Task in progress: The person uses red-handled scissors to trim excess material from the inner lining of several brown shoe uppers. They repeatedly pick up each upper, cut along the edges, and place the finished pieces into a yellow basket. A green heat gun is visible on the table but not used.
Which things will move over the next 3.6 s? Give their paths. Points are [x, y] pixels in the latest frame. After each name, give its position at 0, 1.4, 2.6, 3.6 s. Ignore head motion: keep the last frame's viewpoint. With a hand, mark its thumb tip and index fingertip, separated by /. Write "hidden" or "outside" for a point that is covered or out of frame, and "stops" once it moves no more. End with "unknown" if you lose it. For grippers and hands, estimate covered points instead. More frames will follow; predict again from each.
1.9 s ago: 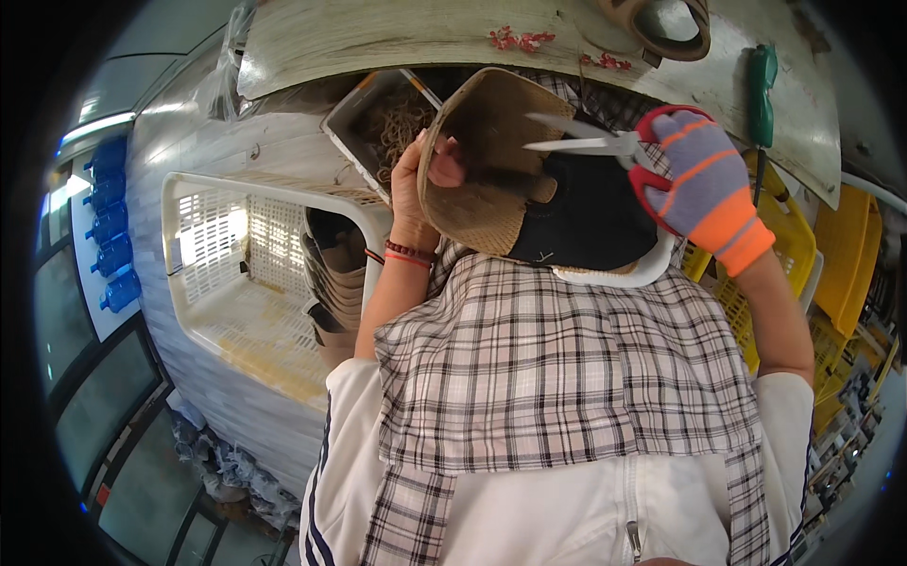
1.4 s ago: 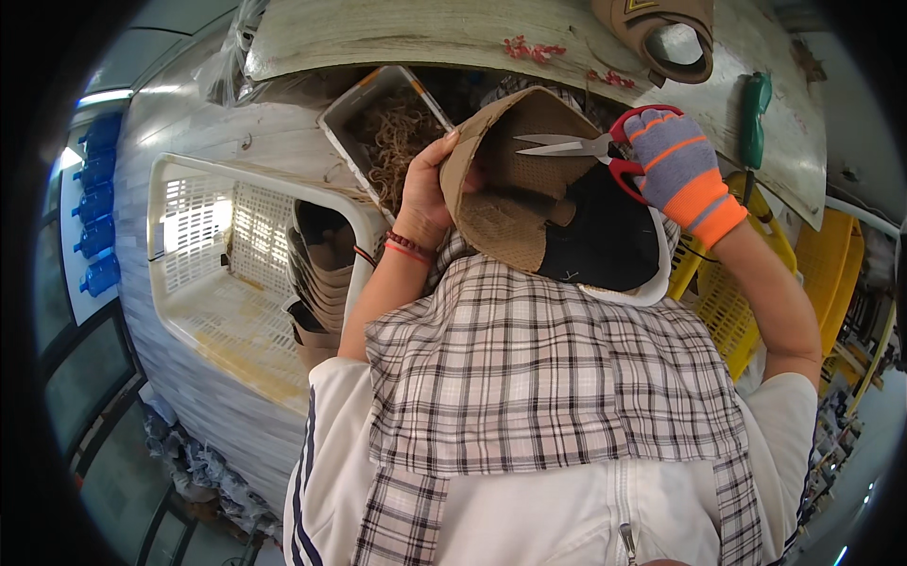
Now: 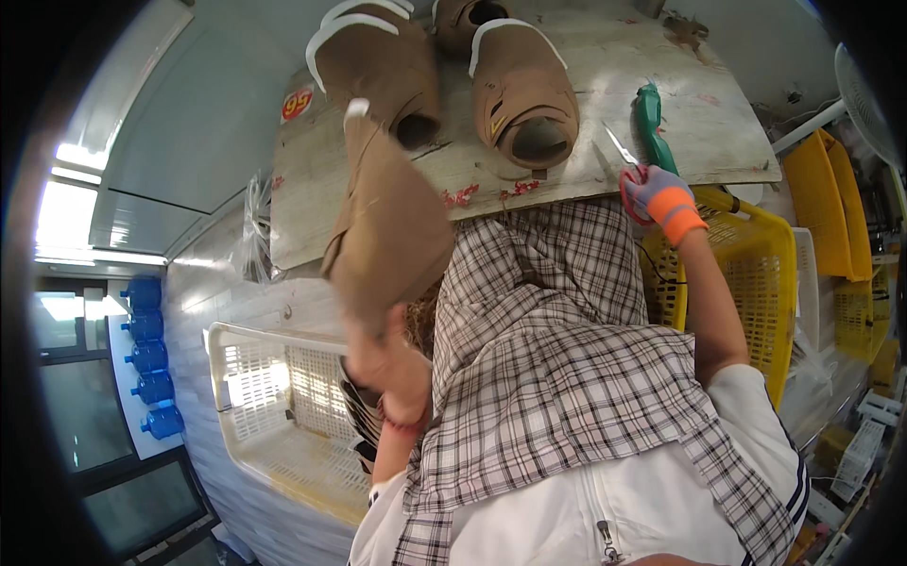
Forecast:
red-handled scissors: [631, 167] [621, 152] stops
single brown shoe upper: [385, 224] [392, 204] [453, 11] [497, 21]
small stack of brown shoe uppers: [523, 96] [412, 97] [503, 2] [540, 21]
short stack of brown shoe uppers: [468, 23] [468, 23] outside [603, 26]
large stack of brown shoe uppers: [377, 71] [377, 71] [377, 71] [368, 54]
left hand: [397, 302]/[383, 291] [461, 238]/[441, 207] [476, 12]/[463, 6] [414, 113]/[387, 108]
right hand: [628, 181]/[649, 182] [556, 34]/[541, 44] [547, 11]/[530, 7] [579, 27]/[572, 17]

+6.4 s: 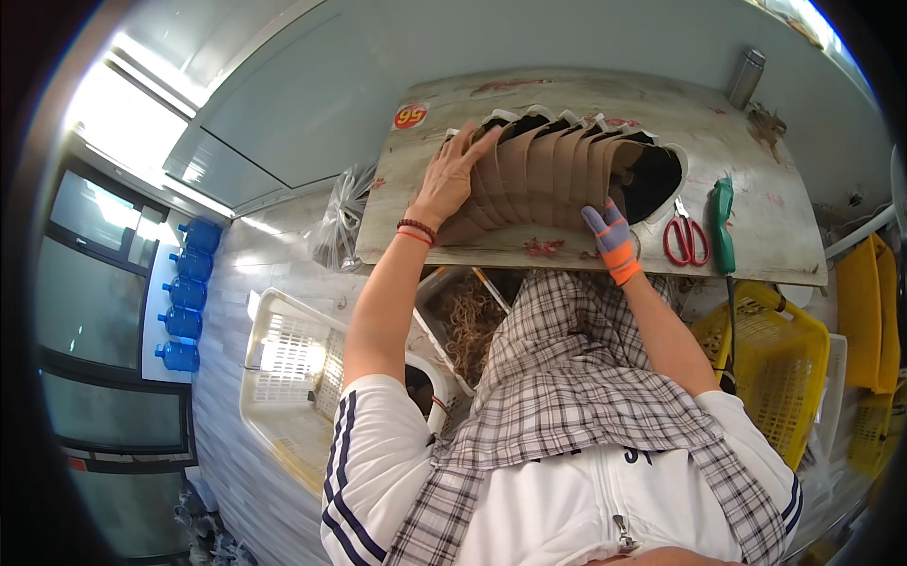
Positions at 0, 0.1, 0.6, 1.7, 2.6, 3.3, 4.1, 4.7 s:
small stack of brown shoe uppers: [560, 173] [557, 172] [565, 170] [517, 148] [485, 183] [460, 211] [506, 197] [489, 204]
short stack of brown shoe uppers: [624, 177] [622, 177] [626, 178] [564, 120] [526, 150] [496, 174] [556, 176] [533, 181]
large stack of brown shoe uppers: [489, 181] [485, 179] [474, 186] [458, 188] [488, 191] [408, 260] [438, 230] [424, 243]
left hand: [458, 164]/[485, 136] [463, 163]/[496, 140] [542, 165]/[501, 139] [425, 215]/[412, 206] [532, 282]/[491, 249] [385, 299]/[363, 281] [399, 271]/[366, 269] [390, 284]/[395, 270]
right hand: [580, 212]/[586, 194] [580, 210]/[584, 193] [578, 208]/[580, 192] [557, 124]/[549, 106] [578, 100]/[571, 89] [505, 177]/[496, 161] [544, 189]/[540, 177] [542, 176]/[530, 171]

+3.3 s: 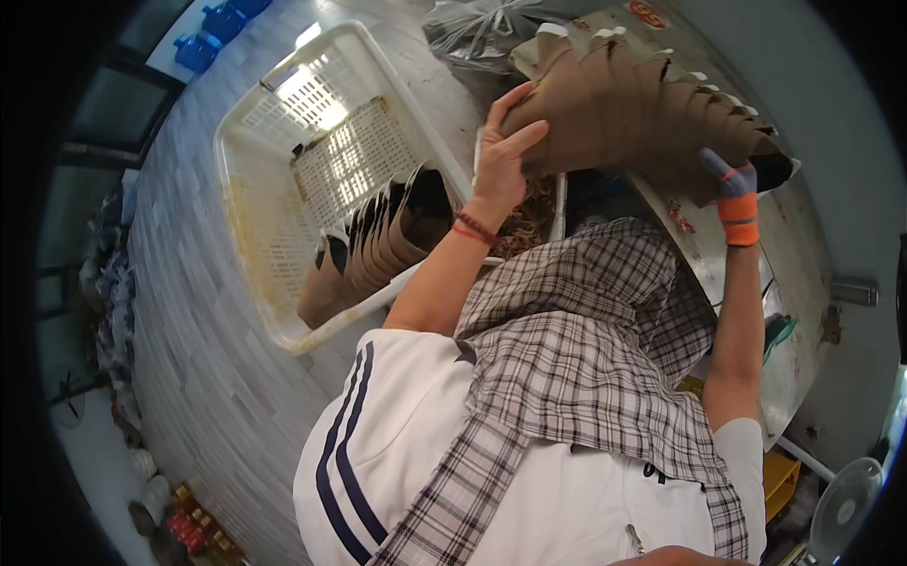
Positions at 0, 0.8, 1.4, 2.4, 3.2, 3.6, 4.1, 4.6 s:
small stack of brown shoe uppers: [680, 134] [707, 165] [699, 156] [385, 238] [404, 222] hidden hidden hidden
short stack of brown shoe uppers: [740, 156] [753, 203] [749, 190] [438, 199] [453, 177] hidden hidden hidden
large stack of brown shoe uppers: [588, 110] [629, 118] [614, 113] [338, 276] [353, 266] hidden hidden hidden
left hand: [559, 122]/[543, 83] [583, 112]/[537, 75] [565, 113]/[570, 105] [323, 322]/[318, 298] [290, 240]/[291, 235] [661, 207]/[675, 207] [763, 282]/[775, 274] [760, 262]/[769, 244]
right hand: [715, 152]/[717, 133] [718, 187]/[720, 176] [732, 182]/[726, 167] [413, 261]/[417, 241] [464, 245]/[465, 205] [697, 322]/[718, 304] [588, 499]/[579, 497] [657, 454]/[649, 472]

